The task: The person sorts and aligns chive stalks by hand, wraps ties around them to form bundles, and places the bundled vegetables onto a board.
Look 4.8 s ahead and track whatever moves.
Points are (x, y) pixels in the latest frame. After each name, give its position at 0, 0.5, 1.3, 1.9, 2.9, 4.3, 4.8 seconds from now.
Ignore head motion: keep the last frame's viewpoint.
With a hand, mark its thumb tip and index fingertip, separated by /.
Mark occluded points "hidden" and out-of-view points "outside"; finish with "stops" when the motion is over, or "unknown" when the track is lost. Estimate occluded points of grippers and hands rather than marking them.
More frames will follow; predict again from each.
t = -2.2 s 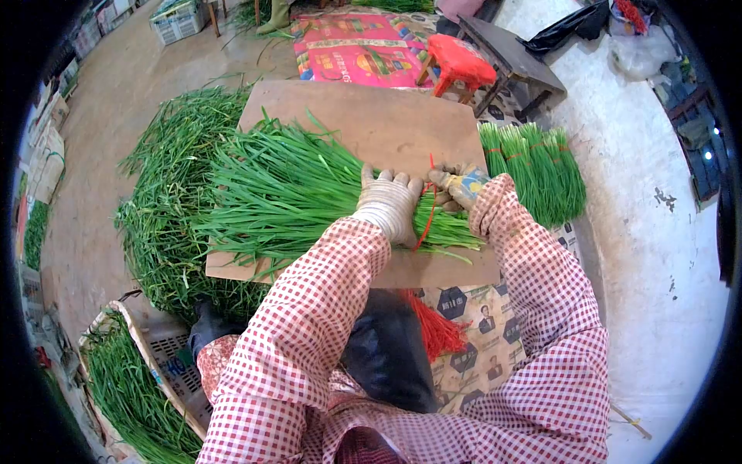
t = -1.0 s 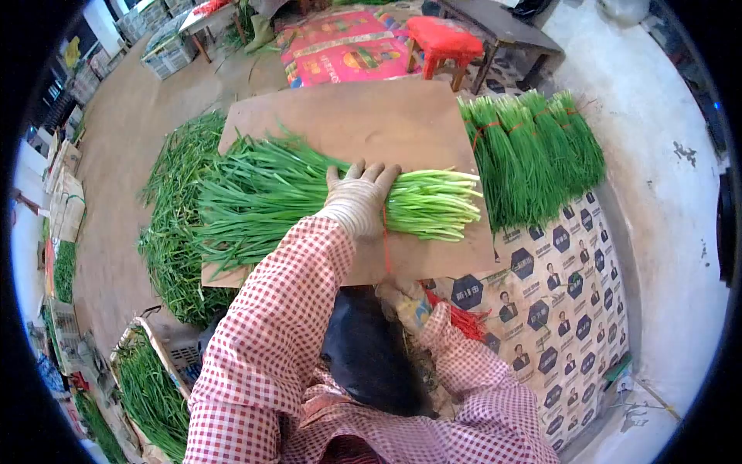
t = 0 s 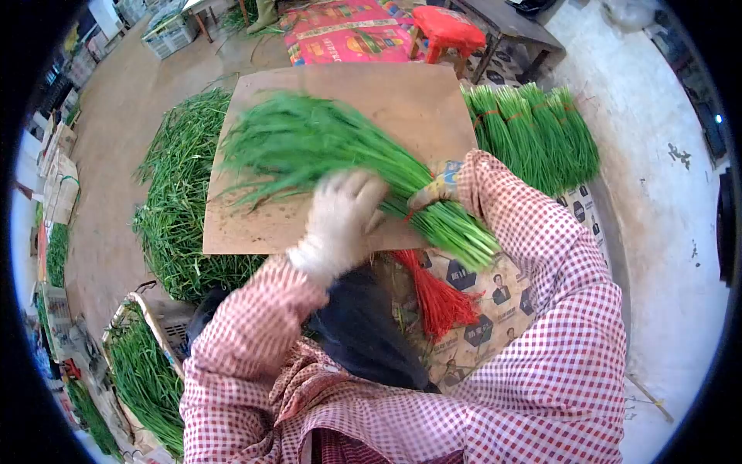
bundle of green chives: (359, 166) (371, 202) (284, 104) (294, 185) (319, 186) (299, 203) (260, 268)
red plastic tie: (413, 209) (373, 251) (372, 224) (371, 207) (363, 214) (354, 214) (322, 242)
left hand: (387, 224)/(385, 186) (413, 273)/(378, 203) (380, 174)/(381, 156) (365, 217)/(373, 152) (363, 217)/(366, 141) (346, 239)/(349, 165) (277, 271)/(281, 247)
right hand: (414, 213)/(417, 185) (381, 254)/(380, 206) (341, 171)/(342, 111) (397, 223)/(403, 222) (361, 273)/(363, 274) (446, 340)/(443, 325) (456, 222)/(413, 220)

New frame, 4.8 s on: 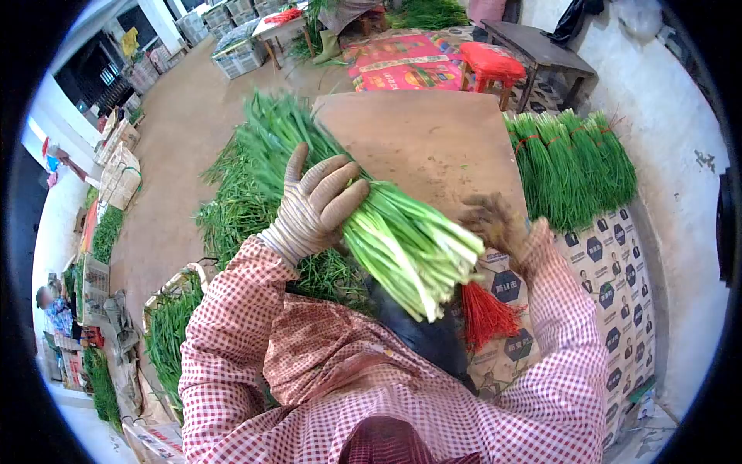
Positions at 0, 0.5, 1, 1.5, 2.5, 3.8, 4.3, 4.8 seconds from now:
bundle of green chives: (348, 203) (343, 206) (340, 200) (333, 203) (338, 203) (296, 180) (317, 177) (335, 192)
red plastic tie: (391, 207) (353, 218) (347, 210) (337, 209) (346, 211) (293, 172) (320, 178) (338, 198)
single chive stalk: hidden hidden hidden hidden hidden (441, 398) (386, 281) (396, 286)
left hand: (358, 213)/(369, 182) (314, 250)/(307, 213) (354, 255)/(374, 245) (341, 248)/(367, 236) (360, 246)/(382, 239) (279, 192)/(308, 177) (321, 211)/(347, 202) (335, 244)/(363, 233)
right hand: (492, 193)/(461, 204) (377, 255)/(353, 226) (361, 228)/(360, 223) (382, 222)/(378, 219) (390, 275)/(379, 254) (489, 423)/(481, 395) (359, 245)/(364, 225) (399, 270)/(390, 251)

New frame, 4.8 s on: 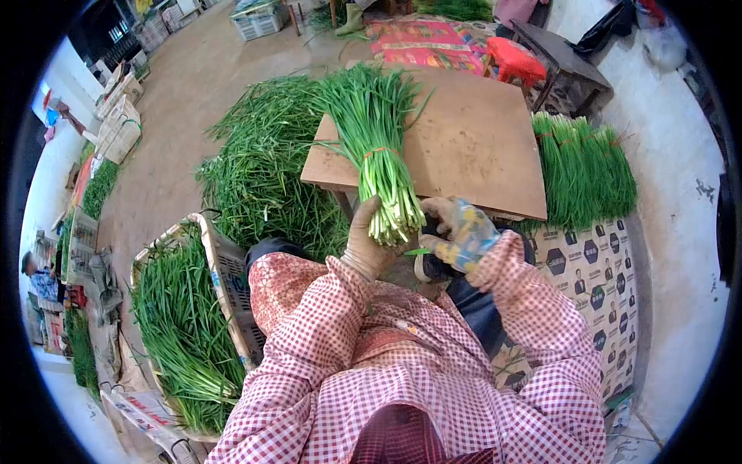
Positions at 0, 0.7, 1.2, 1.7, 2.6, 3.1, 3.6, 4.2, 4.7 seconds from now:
bundle of green chives: (377, 145) (373, 148) (370, 149) (368, 147) (312, 132) (374, 149) (372, 183) (333, 148) (487, 133)
red plastic tie: (379, 151) (375, 154) (374, 163) (374, 162) (316, 141) (373, 215) (392, 263) (363, 191) (575, 133)
single chive stalk: (420, 252) (428, 287) hidden hidden (452, 339) stops
left hand: (371, 197)/(398, 190) (359, 204)/(389, 194) (365, 217)/(392, 205) (369, 215)/(397, 201) (321, 211)/(344, 192) (388, 274)/(352, 212) (371, 215)/(362, 186) (307, 164)/(330, 146) (501, 266)/(518, 244)
right hand: (436, 230)/(428, 210) (431, 270)/(428, 259) (396, 217)/(390, 207) (402, 226)/(406, 220) (425, 297)/(410, 267) (376, 193)/(374, 174) (387, 201)/(392, 180) (449, 172)/(436, 167) (558, 145)/(539, 119)

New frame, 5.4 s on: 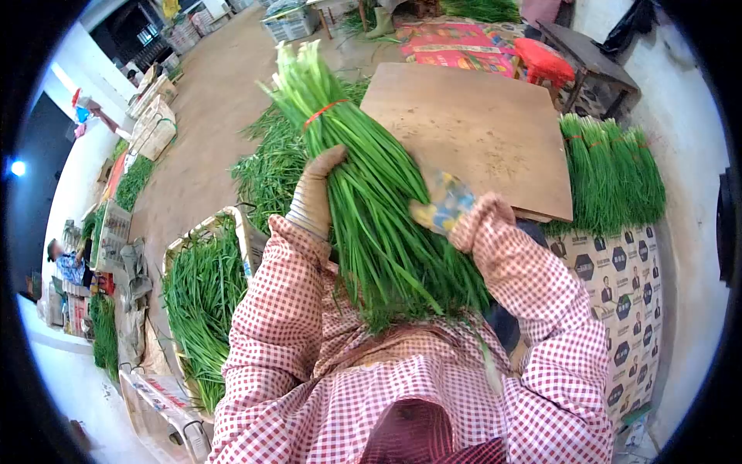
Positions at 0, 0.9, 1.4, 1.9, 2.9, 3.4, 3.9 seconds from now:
bundle of green chives: (371, 186) (495, 84) (624, 233) (550, 271) (522, 268) (465, 194) (266, 82)
red plastic tie: (326, 110) (456, 43) (623, 220) (549, 276) (519, 260) (455, 153) (213, 61)
left hand: (340, 151)/(357, 143) (536, 121)/(525, 73) (584, 248)/(589, 183) (528, 192)/(521, 172) (459, 206)/(451, 190) (459, 192)/(453, 149) (189, 68)/(206, 55)
right hand: (415, 209)/(414, 152) (517, 176)/(544, 33) (615, 279)/(653, 217) (555, 307)/(581, 262) (541, 306)/(545, 250) (489, 236)/(498, 162) (400, 224)/(397, 198)

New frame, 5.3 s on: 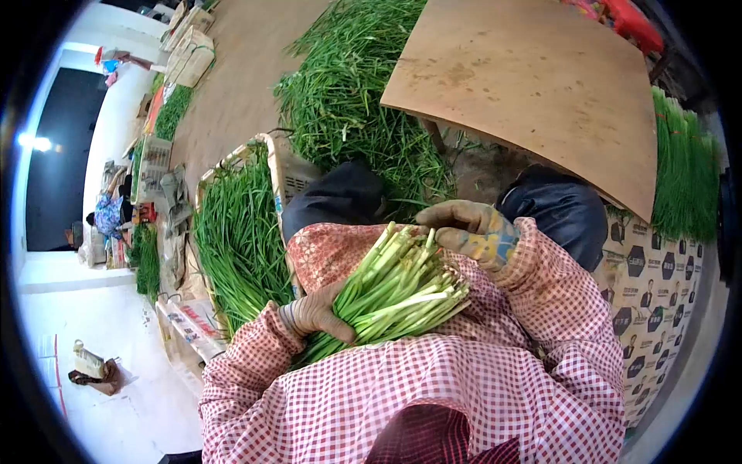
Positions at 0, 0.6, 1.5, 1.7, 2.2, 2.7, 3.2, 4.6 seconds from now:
bundle of green chives: (365, 311) (375, 299) (369, 293) (371, 291) (373, 293) (326, 291) (329, 291) (348, 293)
red plastic tie: hidden (363, 325) (358, 312) (360, 310) (365, 314) (322, 315) (327, 315) (344, 310)
left hand: (354, 339)/(389, 271) (372, 310)/(399, 266) (356, 282)/(391, 269) (358, 280)/(390, 267) (363, 286)/(390, 268) (304, 292)/(336, 276) (309, 289)/(341, 276) (329, 286)/(362, 264)
right hand: (442, 234)/(421, 215) (437, 233)/(421, 216) (459, 185)/(452, 178) (452, 229)/(443, 217) (418, 275)/(415, 257) (540, 98)/(537, 84) (372, 253)/(364, 229) (403, 271)/(392, 246)

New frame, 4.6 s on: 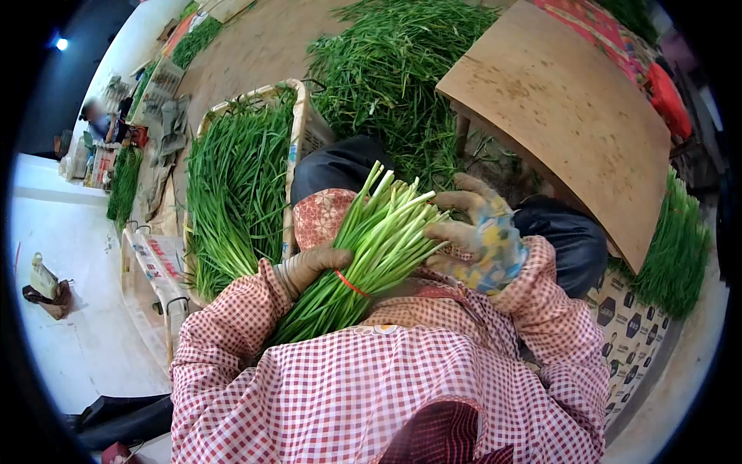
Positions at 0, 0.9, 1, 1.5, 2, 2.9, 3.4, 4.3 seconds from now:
bundle of green chives: (359, 267) (354, 267) (354, 267) (353, 264) (332, 264) (341, 269) (353, 275) (374, 274)
red plastic tie: (350, 284) (349, 283) (351, 284) (351, 284) (330, 287) (333, 296) (344, 305) hidden
left hand: (348, 253)/(377, 240) (346, 252)/(379, 243) (348, 255)/(380, 242) (347, 256)/(373, 241) (314, 260)/(340, 240) (326, 270)/(345, 245) (339, 280)/(361, 245) (365, 301)/(389, 242)
right hand: (439, 256)/(437, 227) (423, 263)/(420, 252) (429, 267)/(426, 256) (444, 268)/(429, 250) (482, 241)/(470, 230) (399, 228)/(397, 203) (420, 257)/(416, 224) (457, 245)/(458, 240)

